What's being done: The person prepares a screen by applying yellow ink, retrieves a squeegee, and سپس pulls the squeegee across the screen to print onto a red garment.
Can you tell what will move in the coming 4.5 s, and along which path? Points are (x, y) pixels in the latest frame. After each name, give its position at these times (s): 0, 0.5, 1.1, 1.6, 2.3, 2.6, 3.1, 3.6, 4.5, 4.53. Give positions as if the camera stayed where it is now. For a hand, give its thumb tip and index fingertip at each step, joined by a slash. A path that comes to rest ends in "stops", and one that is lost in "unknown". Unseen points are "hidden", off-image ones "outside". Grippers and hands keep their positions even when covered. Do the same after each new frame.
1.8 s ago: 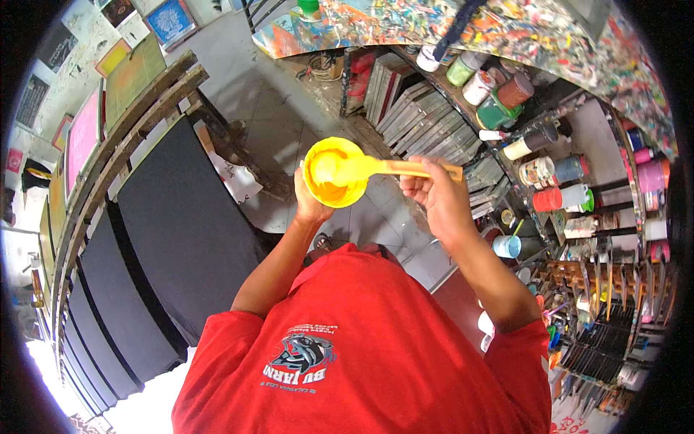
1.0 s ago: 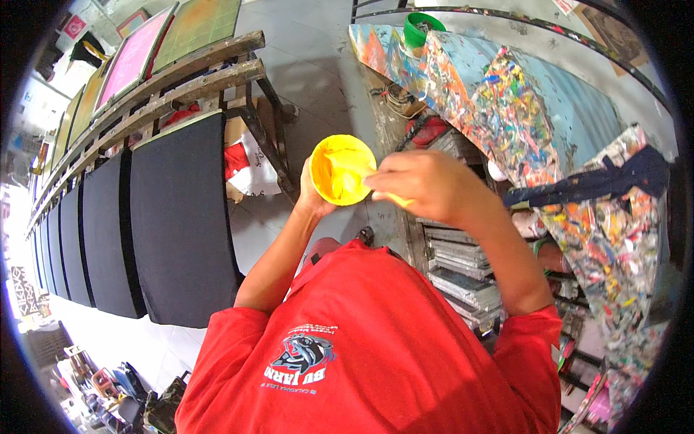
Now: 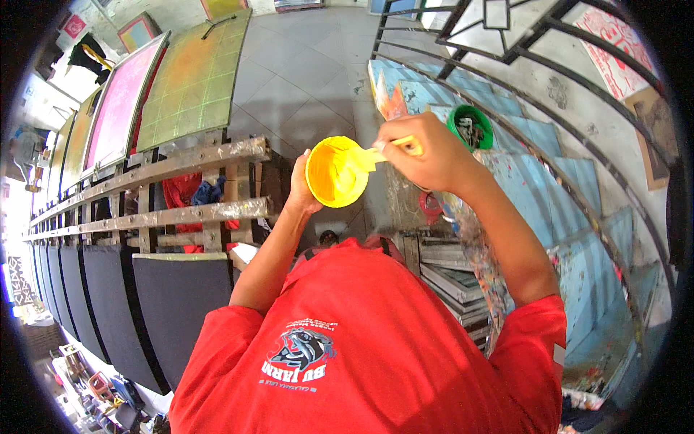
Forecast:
yellow ink cup: (337, 173) (312, 84) (313, 22) outside outside outside (179, 8) (153, 27) (130, 56) (130, 57)
orange plastic spatula: (377, 153) (348, 72) outside outside outside outside outside outside (120, 26) (120, 26)
left hand: (307, 149)/(340, 147) (283, 83)/(304, 71) (291, 20)/(308, 12) outside outside outside (169, 16)/(171, 12) (147, 34)/(146, 31) (128, 62)/(122, 64) (128, 62)/(122, 64)
right hand: (384, 149)/(384, 148) (384, 57)/(374, 63) outside outside outside outside outside outside (120, 24)/(120, 26) (119, 25)/(118, 26)

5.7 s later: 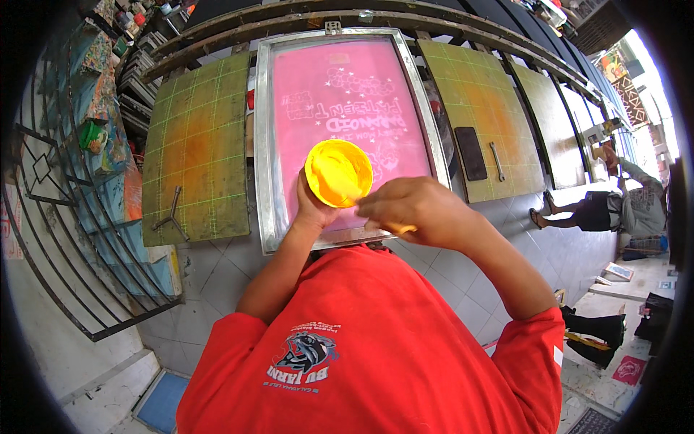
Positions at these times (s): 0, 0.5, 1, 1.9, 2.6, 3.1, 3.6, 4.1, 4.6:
yellow ink cup: (338, 174) (337, 184) (336, 186) (317, 170) (323, 165) (317, 162) (324, 150) (320, 91) (312, 121)
orange plastic spatula: (367, 204) (381, 188) (367, 187) (381, 168) (369, 172) (376, 161) (379, 145) (365, 66) (342, 51)
left hand: (304, 164)/(332, 154) (309, 163)/(339, 160) (308, 161)/(342, 160) (283, 164)/(311, 149) (288, 159)/(315, 147) (285, 157)/(310, 141) (295, 146)/(314, 131) (291, 93)/(308, 81) (284, 121)/(304, 108)
right hand: (384, 217)/(371, 204) (393, 210)/(378, 203) (375, 204)/(368, 196) (415, 153)/(403, 157) (413, 165)/(399, 167) (423, 158)/(410, 158) (429, 149)/(416, 148) (407, 68)/(395, 70) (355, 46)/(350, 48)

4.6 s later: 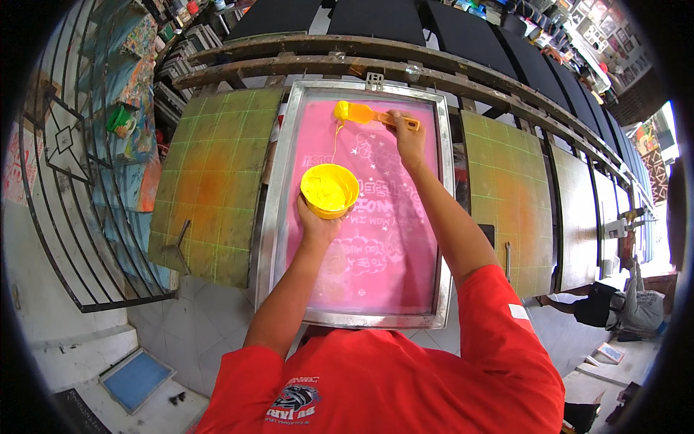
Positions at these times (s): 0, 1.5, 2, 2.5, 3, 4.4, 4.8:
yellow ink cup: (330, 191) (320, 208) (325, 207) (293, 222) (270, 261) (278, 256) (288, 260)
orange plastic spatula: (377, 116) (391, 143) (414, 155) (433, 155) (471, 184) (486, 241) (472, 232)
left hand: (301, 186)/(325, 174) (291, 204)/(318, 189) (299, 203)/(327, 189) (266, 221)/(297, 206) (248, 259)/(277, 241) (260, 253)/(288, 241) (264, 256)/(290, 243)
right hand: (393, 115)/(387, 113) (399, 173)/(400, 169) (410, 174)/(410, 169) (437, 165)/(434, 157) (499, 197)/(491, 188) (506, 280)/(499, 265) (505, 273)/(497, 258)

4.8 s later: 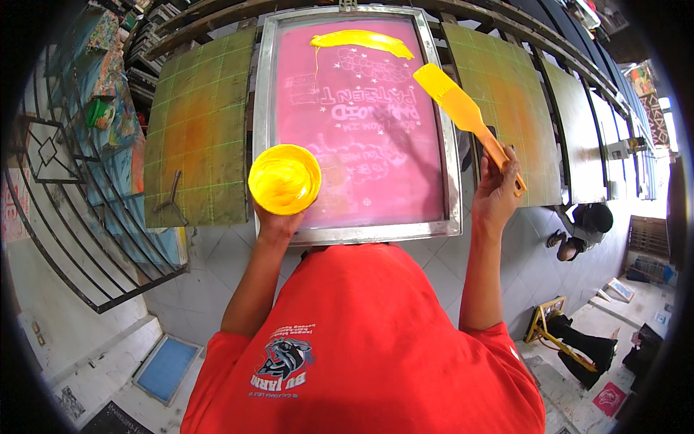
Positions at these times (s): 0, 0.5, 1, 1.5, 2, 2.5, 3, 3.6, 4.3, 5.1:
yellow ink cup: (284, 180) (319, 167) (330, 162) (325, 158) (331, 146) (355, 99) (328, 123) (292, 138) (296, 136) (310, 133)
orange plastic spatula: (473, 122) (384, 170) (377, 169) (389, 167) (398, 156) (431, 80) (403, 56) (352, 58) (398, 66) (456, 73)
left hand: (258, 180)/(283, 163) (286, 155)/(313, 143) (296, 150)/(323, 139) (293, 147)/(320, 136) (300, 137)/(324, 124) (321, 93)/(346, 84) (296, 119)/(321, 105) (260, 139)/(286, 120) (265, 135)/(293, 119) (279, 130)/(308, 116)
right hand: (516, 162)/(504, 148) (431, 167)/(417, 169) (426, 167)/(411, 166) (439, 169)/(426, 168) (448, 166)/(435, 162) (476, 104)/(463, 99) (402, 73)/(401, 63) (351, 74)/(348, 71) (392, 88)/(394, 85) (485, 90)/(475, 85)

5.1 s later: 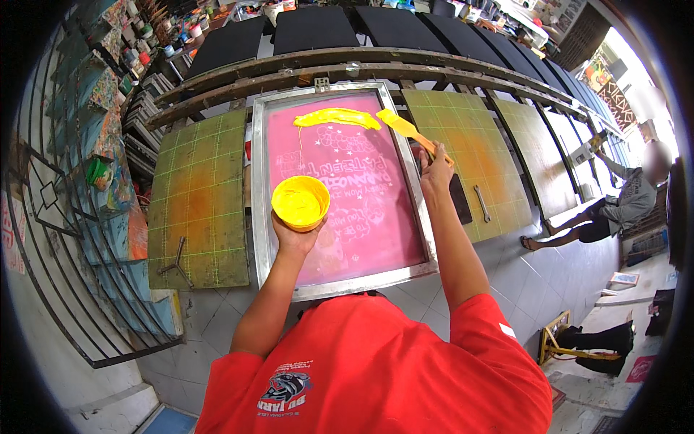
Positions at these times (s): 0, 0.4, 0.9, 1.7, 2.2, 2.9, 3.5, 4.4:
yellow ink cup: (300, 203) (313, 213) (303, 280) (248, 400) (141, 391) (68, 277) (82, 163) (153, 59)
orange plastic spatula: (415, 135) (405, 164) (327, 321) (259, 420) (149, 403) (70, 291) (75, 171) (150, 58)
left hand: (274, 201)/(297, 189) (286, 206)/(309, 197) (271, 270)/(294, 257) (240, 383)/(249, 364) (146, 385)/(148, 368) (85, 285)/(92, 269) (99, 170)/(107, 162) (158, 70)/(164, 66)
right hand: (442, 143)/(432, 141) (448, 183)/(435, 179) (340, 351)/(333, 335) (339, 413)/(325, 397) (223, 402)/(218, 391) (118, 315)/(119, 307) (120, 226)/(124, 221) (158, 79)/(162, 77)

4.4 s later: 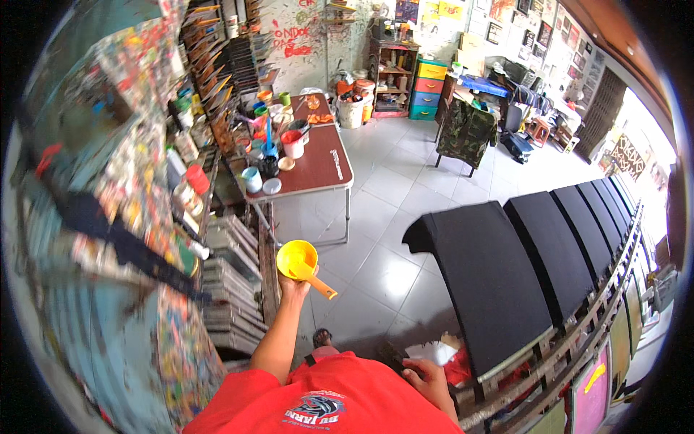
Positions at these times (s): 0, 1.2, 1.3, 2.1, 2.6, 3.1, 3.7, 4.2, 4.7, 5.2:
yellow ink cup: (297, 260) (304, 170) stops
orange plastic spatula: (313, 280) (305, 175) (305, 175) (303, 167) (304, 174) stops
left hand: (282, 258)/(295, 251) (297, 189)/(305, 187) (298, 189)/(306, 187) (298, 182)/(306, 186) (283, 203)/(304, 209) (279, 201)/(283, 209) (301, 257)/(301, 264) (378, 205)/(375, 211) (364, 127)/(361, 132) (305, 45)/(299, 43)
right hand: (406, 374)/(406, 363) (399, 180)/(400, 185) (399, 178)/(400, 184) (398, 177)/(401, 184) (393, 175)/(395, 182) (396, 167)/(394, 171) (440, 177)/(439, 179) (408, 123)/(407, 124) (420, 136)/(420, 138) (393, 101)/(393, 102)

